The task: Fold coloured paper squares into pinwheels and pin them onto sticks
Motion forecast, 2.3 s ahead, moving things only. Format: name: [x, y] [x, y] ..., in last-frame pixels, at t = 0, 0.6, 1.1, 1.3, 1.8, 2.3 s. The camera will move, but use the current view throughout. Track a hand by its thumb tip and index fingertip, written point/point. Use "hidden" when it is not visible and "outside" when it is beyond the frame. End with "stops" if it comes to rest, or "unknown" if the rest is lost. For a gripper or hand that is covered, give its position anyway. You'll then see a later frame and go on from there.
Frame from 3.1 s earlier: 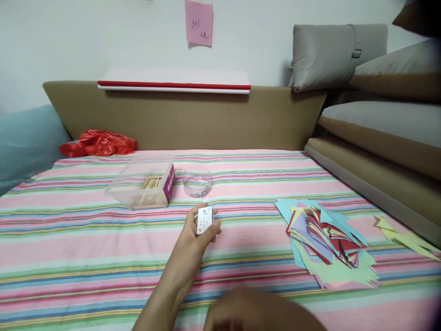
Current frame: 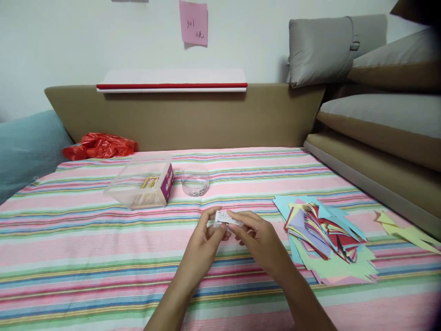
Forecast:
small white box of pins: [226, 220] [233, 224] [227, 219] [222, 222] [222, 215] [199, 166]
left hand: [226, 221]/[223, 209] [227, 223]/[233, 212] [219, 217]/[223, 204] [214, 221]/[220, 209] [211, 215]/[208, 204] [214, 236]/[218, 230]
right hand: [230, 224]/[224, 213] [239, 211]/[236, 210] [221, 214]/[223, 211] [225, 214]/[221, 212] [222, 204]/[219, 209] [201, 163]/[201, 171]

